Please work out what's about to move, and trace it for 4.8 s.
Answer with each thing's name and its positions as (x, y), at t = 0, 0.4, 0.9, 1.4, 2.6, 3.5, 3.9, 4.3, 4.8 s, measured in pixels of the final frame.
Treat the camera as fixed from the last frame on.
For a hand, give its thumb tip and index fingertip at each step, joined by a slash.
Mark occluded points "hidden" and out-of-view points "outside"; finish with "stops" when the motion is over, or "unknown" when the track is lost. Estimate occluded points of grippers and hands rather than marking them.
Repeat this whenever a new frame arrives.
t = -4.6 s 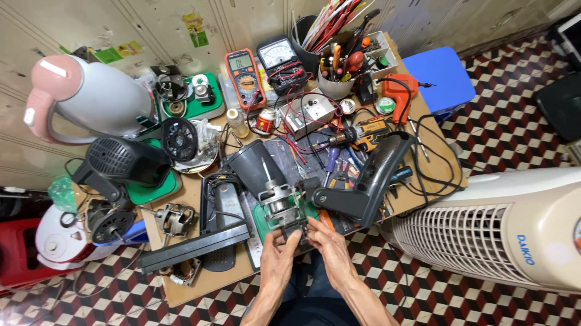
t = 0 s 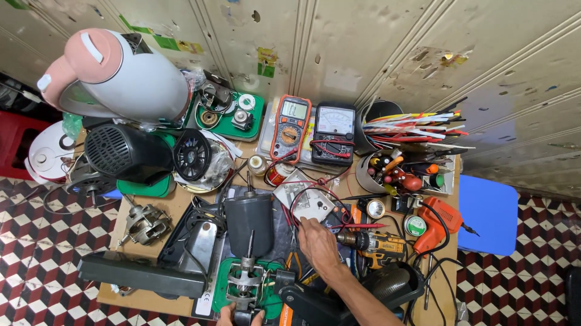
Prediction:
left hand: (259, 312)/(232, 304) (261, 314)/(233, 303) (263, 314)/(235, 300) (261, 314)/(234, 300) (261, 314)/(232, 298) (319, 205)/(319, 205) (314, 209)/(316, 208) (316, 207)/(324, 201) (320, 207)/(322, 204)
right hand: (304, 228)/(304, 218) (331, 205)/(332, 203) (321, 207)/(320, 204) (323, 201)/(324, 203) (338, 221)/(340, 219) (349, 282)/(346, 275) (351, 281)/(349, 274) (342, 276)/(339, 270) (347, 280)/(343, 274)

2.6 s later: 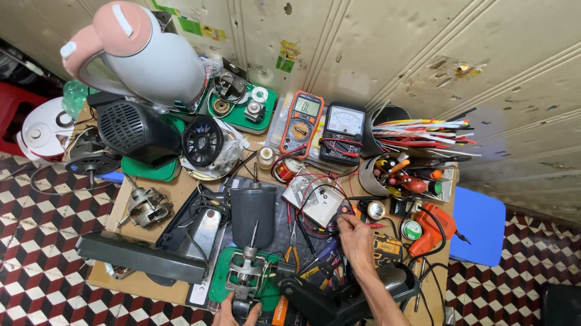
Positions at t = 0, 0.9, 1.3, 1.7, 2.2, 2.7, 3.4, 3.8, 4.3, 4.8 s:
small metal fastener: hidden (342, 271) (345, 269) (339, 266) (344, 268) (341, 267) (338, 272) (338, 271) (348, 263) (343, 235)
left hand: (256, 308)/(228, 290) (321, 203)/(321, 204) (316, 206)/(318, 206) (319, 205)/(327, 199) (322, 205)/(324, 202) (326, 206)/(324, 202) (325, 213)/(328, 214) (327, 216)/(330, 214) (339, 216)/(339, 213) (344, 238)/(343, 235)
right hand: (341, 219)/(342, 218) (347, 280)/(344, 273) (349, 279)/(347, 272) (341, 273)/(338, 267) (346, 277)/(341, 271) (345, 276)/(340, 271) (342, 279)/(337, 274) (342, 279)/(337, 275) (349, 270)/(345, 265) (347, 243)/(343, 236)

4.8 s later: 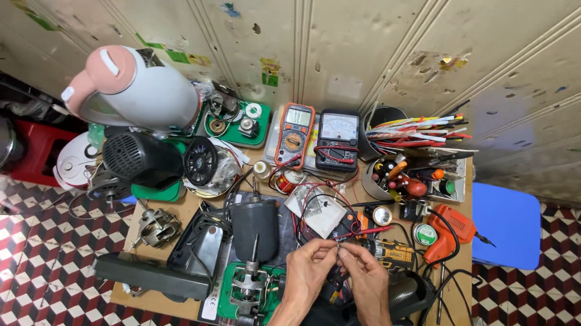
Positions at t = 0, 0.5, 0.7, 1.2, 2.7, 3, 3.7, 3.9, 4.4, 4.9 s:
small metal fastener: (338, 245) (338, 279) (345, 311) outside outside outside outside outside outside outside
left hand: (336, 249)/(336, 245) (335, 293)/(334, 283) (334, 318)/(334, 299) outside outside outside outside outside outside outside
right hand: (344, 253)/(340, 246) (345, 281)/(340, 279) (363, 309)/(355, 306) outside outside outside outside outside outside outside

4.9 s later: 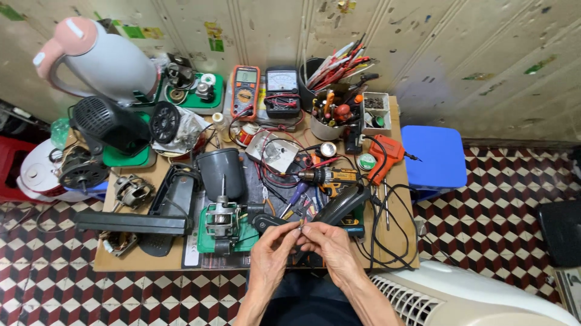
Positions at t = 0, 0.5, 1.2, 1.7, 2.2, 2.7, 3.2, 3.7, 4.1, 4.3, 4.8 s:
blue-handled pliers: hidden hidden hidden hidden hidden hidden hidden (294, 196) (293, 194) (293, 191) (309, 192)
small metal fastener: (301, 225) (279, 245) (281, 234) (288, 228) (274, 204) (251, 197) (262, 210) (257, 200) (257, 195) (257, 192) (257, 183)
left hand: (297, 233)/(299, 224) (275, 254)/(275, 242) (276, 242)/(278, 234) (274, 230)/(277, 223) (268, 210)/(272, 205) (248, 200)/(253, 198) (258, 213)/(262, 211) (255, 202)/(260, 203) (246, 194)/(250, 195) (241, 185)/(246, 187) (253, 185)/(264, 187)
right hand: (309, 227)/(301, 230) (285, 246)/(280, 247) (289, 235)/(284, 236) (296, 228)/(289, 231) (281, 203)/(275, 210) (311, 204)/(313, 199) (303, 192)/(308, 190) (298, 203)/(303, 190) (303, 202)/(297, 185) (295, 197)/(294, 173) (305, 204)/(295, 204)

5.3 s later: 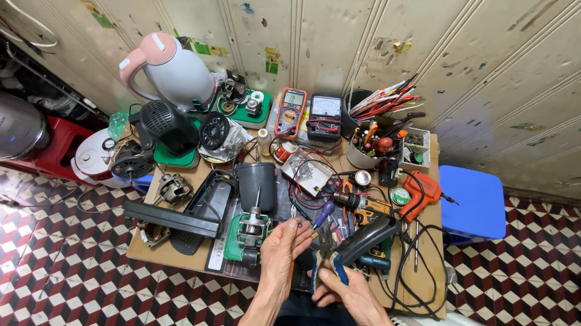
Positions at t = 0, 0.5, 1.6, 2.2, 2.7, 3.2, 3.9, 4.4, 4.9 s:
blue-handled pliers: (327, 254) (318, 264) (331, 259) (327, 262) (326, 259) (332, 266) (338, 272) (334, 270) (332, 273)
small metal fastener: (299, 220) (301, 234) (312, 235) (316, 236) (314, 235) (323, 239) (338, 244) (331, 239) (327, 243)
left hand: (291, 223)/(300, 222) (295, 233)/(301, 232) (303, 234)/(310, 236) (312, 238)/(314, 238) (311, 236)/(313, 237) (315, 242)/(324, 237) (334, 250)/(343, 242) (324, 246)/(335, 237) (319, 247)/(327, 243)
right hand: (323, 270)/(318, 270) (316, 280)/(319, 268) (328, 272)/(333, 248) (325, 271)/(330, 258) (322, 268)/(330, 248) (323, 277)/(318, 278) (324, 285)/(318, 285) (324, 281)/(321, 302) (323, 287)/(324, 303)

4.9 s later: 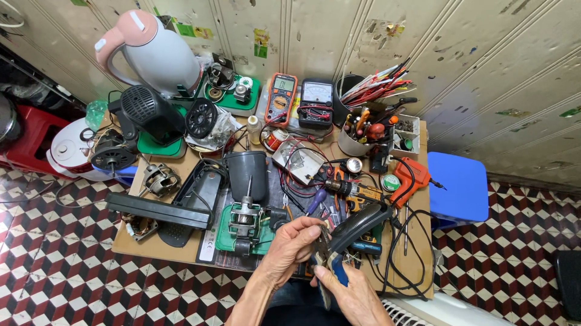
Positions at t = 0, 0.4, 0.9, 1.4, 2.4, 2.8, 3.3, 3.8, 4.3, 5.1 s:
blue-handled pliers: (328, 255) (328, 258) (313, 249) (306, 218) (303, 199) stops
small metal fastener: (323, 225) (320, 226) (302, 223) (269, 189) (296, 206) (307, 213) (304, 222) (303, 222) (299, 229) hidden
left hand: (315, 229)/(323, 226) (315, 230)/(325, 228) (299, 226)/(308, 225) (258, 191)/(269, 191) (270, 196)/(277, 194) (288, 214)/(296, 213) (294, 225)/(303, 222) (295, 224)/(301, 225) (295, 235)/(296, 231) (223, 253)/(225, 252)
right hand: (320, 269)/(321, 284) (318, 273)/(320, 288) (305, 259)/(310, 263) (307, 230)/(315, 242) (281, 212)/(283, 209) (317, 216)/(310, 212) (310, 223)/(302, 222) (311, 224)/(304, 222) (306, 228)/(300, 231) (270, 253)/(267, 254)

